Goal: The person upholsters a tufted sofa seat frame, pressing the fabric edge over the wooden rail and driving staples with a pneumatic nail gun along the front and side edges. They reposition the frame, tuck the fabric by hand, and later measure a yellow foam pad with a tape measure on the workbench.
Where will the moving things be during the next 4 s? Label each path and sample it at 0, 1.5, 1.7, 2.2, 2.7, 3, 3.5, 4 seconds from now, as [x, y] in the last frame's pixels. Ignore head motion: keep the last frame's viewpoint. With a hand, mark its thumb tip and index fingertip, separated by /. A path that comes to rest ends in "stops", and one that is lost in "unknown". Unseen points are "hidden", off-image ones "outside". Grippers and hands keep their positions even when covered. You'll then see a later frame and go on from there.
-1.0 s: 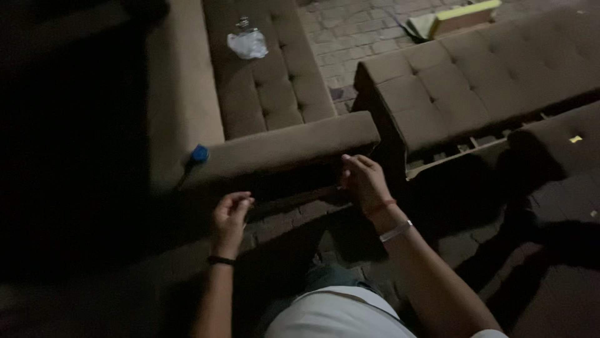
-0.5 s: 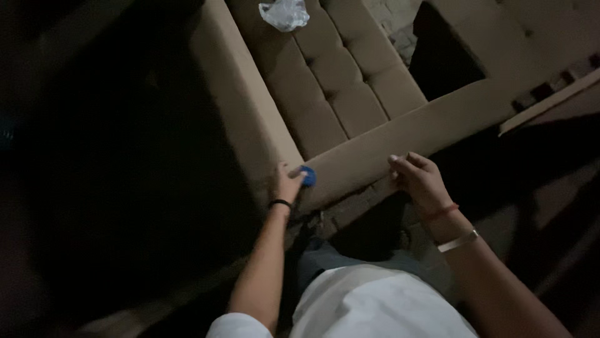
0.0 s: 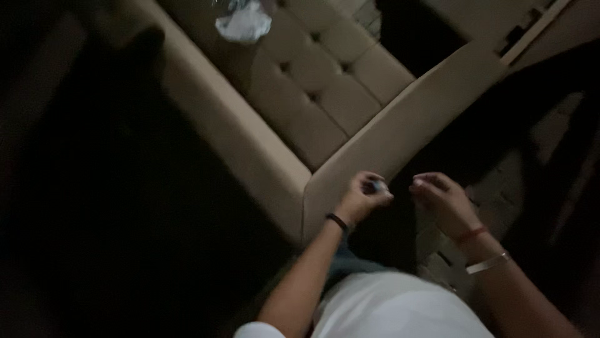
blue tape measure: [377, 188] outside outside outside outside outside outside outside
left hand: [392, 200]/[382, 182] outside outside outside outside outside outside outside
right hand: [425, 184]/[422, 180] outside outside outside outside outside outside outside

